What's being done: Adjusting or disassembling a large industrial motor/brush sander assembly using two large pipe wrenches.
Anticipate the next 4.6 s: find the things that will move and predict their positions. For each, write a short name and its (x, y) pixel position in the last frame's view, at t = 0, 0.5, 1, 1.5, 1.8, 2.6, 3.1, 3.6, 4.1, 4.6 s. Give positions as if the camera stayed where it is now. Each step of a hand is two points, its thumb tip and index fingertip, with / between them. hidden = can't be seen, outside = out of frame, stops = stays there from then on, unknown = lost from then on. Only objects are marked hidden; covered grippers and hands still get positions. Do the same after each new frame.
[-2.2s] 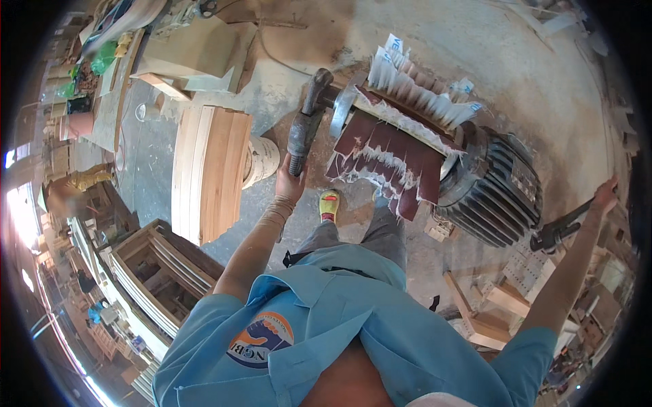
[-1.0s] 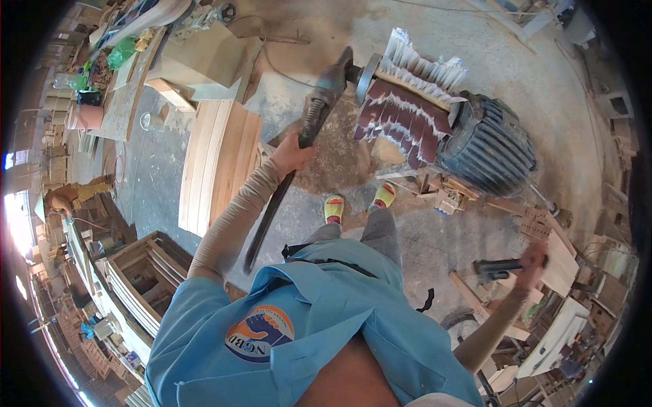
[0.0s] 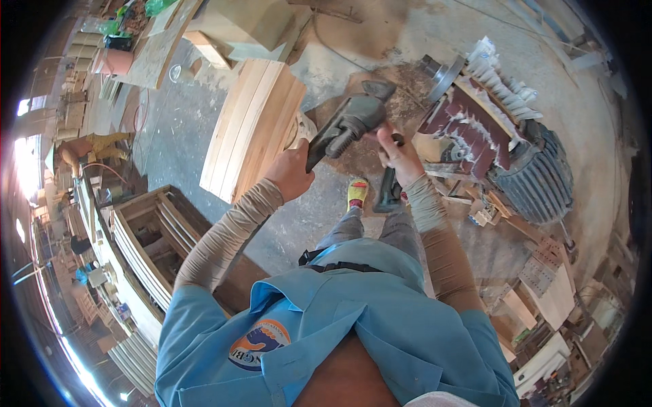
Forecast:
large dark pipe wrench: (312, 155) (306, 186) (281, 176) (237, 98) (313, 57) (315, 27) (279, 31) outside outside outside
smaller teal-handled pipe wrench: (389, 181) (360, 198) (348, 198) (477, 270) (589, 281) (551, 230) (539, 221) (566, 245) (542, 253) (557, 257)
left hand: (309, 168)/(304, 151) (301, 197)/(309, 173) (257, 189)/(252, 153) (295, 76)/(299, 93) (374, 45)/(360, 65) (363, 4)/(354, 35) (351, 21)/(338, 43) outside/(376, 10) outside outside/(423, 1)
right hand: (377, 134)/(373, 129) (380, 149)/(378, 151) (392, 139)/(388, 150) (498, 268)/(492, 265) unknown

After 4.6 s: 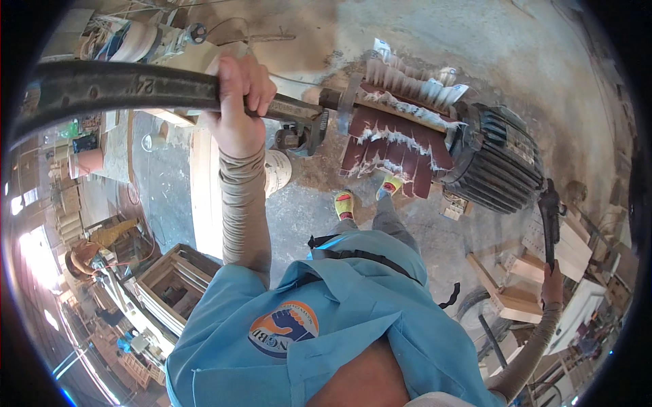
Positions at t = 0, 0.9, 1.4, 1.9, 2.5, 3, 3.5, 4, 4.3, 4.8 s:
large dark pipe wrench: (204, 92) (312, 40) (291, 55) (315, 39) (287, 30) (299, 17) (314, 12) (299, 14) (318, 14) (314, 38)
smaller teal-handled pipe wrench: (550, 226) (538, 229) (565, 223) (535, 227) (545, 229) (549, 230) (530, 229) (553, 228) (537, 231) (539, 235)
left hand: (226, 61)/(240, 93) outside outside outside outside outside outside outside outside outside
right hand: (547, 265)/(548, 264) (522, 262)/(526, 260) (577, 251)/(576, 257) (517, 260)/(521, 258) (537, 266)/(540, 266) (540, 268)/(542, 266) (509, 250)/(516, 251) (548, 269)/(549, 270) (519, 261)/(520, 262) (522, 267)/(522, 270)

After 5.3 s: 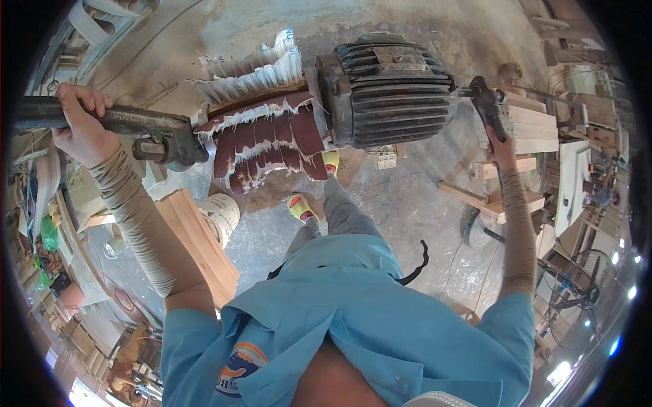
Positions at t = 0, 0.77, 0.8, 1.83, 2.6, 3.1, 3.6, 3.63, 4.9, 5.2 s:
large dark pipe wrench: (114, 119) (112, 127) (113, 126) (109, 147) (107, 161) (101, 161) (97, 137) (98, 134) (113, 122) (111, 120)
smaller teal-handled pipe wrench: (493, 120) (481, 132) (482, 131) (397, 206) (397, 193) (478, 164) (484, 126) (484, 126) (494, 136) (503, 133)
left hand: (68, 84)/(83, 98) (63, 100)/(82, 115) (63, 100)/(82, 115) (59, 124)/(75, 134) (57, 140)/(75, 148) (57, 144)/(76, 153) (57, 120)/(76, 132) (57, 117)/(76, 129) (66, 94)/(79, 111) (67, 92)/(81, 106)
right hand: (486, 128)/(489, 137) (472, 133)/(473, 137) (475, 133)/(476, 138) (396, 201)/(389, 207) (425, 162)/(392, 170) (470, 182)/(461, 180) (481, 153)/(485, 151) (482, 155)/(486, 153) (490, 158)/(493, 159) (500, 153)/(506, 157)

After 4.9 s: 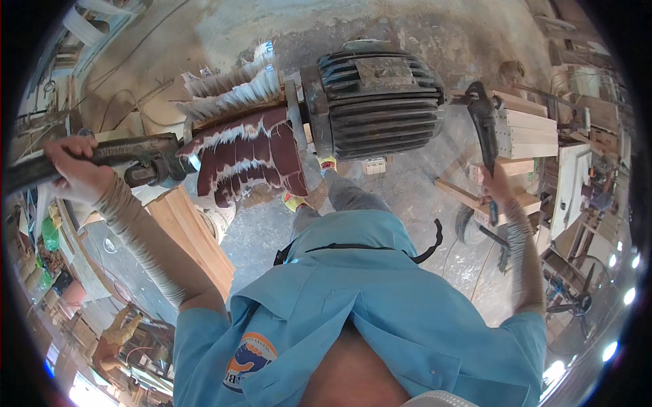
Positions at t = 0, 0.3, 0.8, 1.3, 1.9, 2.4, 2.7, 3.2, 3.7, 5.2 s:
large dark pipe wrench: (102, 155) (100, 154) (148, 112) (120, 148) (156, 104) (141, 123) (139, 128) (140, 137) (138, 136) (150, 96)
smaller teal-handled pipe wrench: (488, 144) (497, 143) (481, 141) (501, 132) (488, 140) (496, 138) (493, 139) (489, 134) (485, 136) (470, 138)
left hand: (54, 136)/(69, 149) (55, 133)/(70, 144) (89, 49)/(99, 56) (62, 100)/(74, 103) (123, 19)/(124, 30) (88, 45)/(96, 59) (78, 59)/(90, 71) unknown
right hand: (482, 167)/(485, 168) (493, 164)/(498, 168) (471, 161)/(473, 166) (504, 153)/(508, 160) (485, 160)/(486, 164) (497, 158)/(502, 169) (491, 157)/(494, 168) (492, 175)/(491, 181) (485, 174)/(487, 171) (459, 172)/(467, 165)

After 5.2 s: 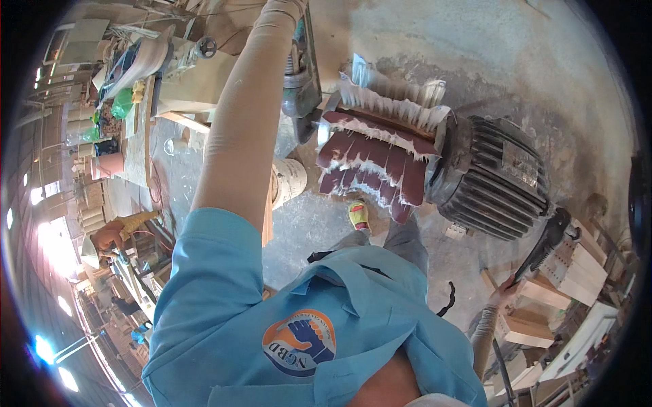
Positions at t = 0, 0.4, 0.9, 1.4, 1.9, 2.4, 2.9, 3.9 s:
large dark pipe wrench: (305, 51) (325, 47) (327, 52) (312, 39) outside (235, 60) (268, 115) (281, 129)
smaller teal-handled pipe wrench: (538, 252) (532, 258) (543, 269) (581, 247) (589, 223) (589, 243) (587, 243) (591, 189)
left hand: outside (345, 6)/(338, 12) outside/(353, 6) outside outside (227, 28)/(233, 28) (282, 94)/(291, 88) (295, 121)/(300, 120)
right hand: (513, 276)/(522, 274) (503, 267)/(504, 268) (518, 304)/(513, 305) (600, 282)/(607, 283) (616, 235)/(625, 221) (619, 262)/(619, 256) unknown

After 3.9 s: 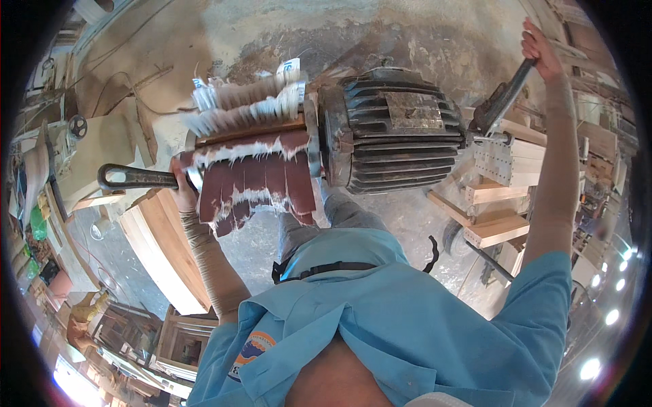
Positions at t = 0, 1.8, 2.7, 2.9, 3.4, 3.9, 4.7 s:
large dark pipe wrench: (168, 180) (126, 287) (71, 367) (58, 331) (68, 311) (73, 282) (75, 290)
smaller teal-handled pipe wrench: (508, 94) hidden (67, 359) (65, 361) (49, 301) (54, 268) (61, 272)
left hand: (176, 166)/(181, 159) (133, 236)/(131, 218) (62, 346)/(61, 339) (53, 311)/(53, 310) (81, 294)/(78, 297) (87, 267)/(81, 267) (112, 221)/(121, 211)

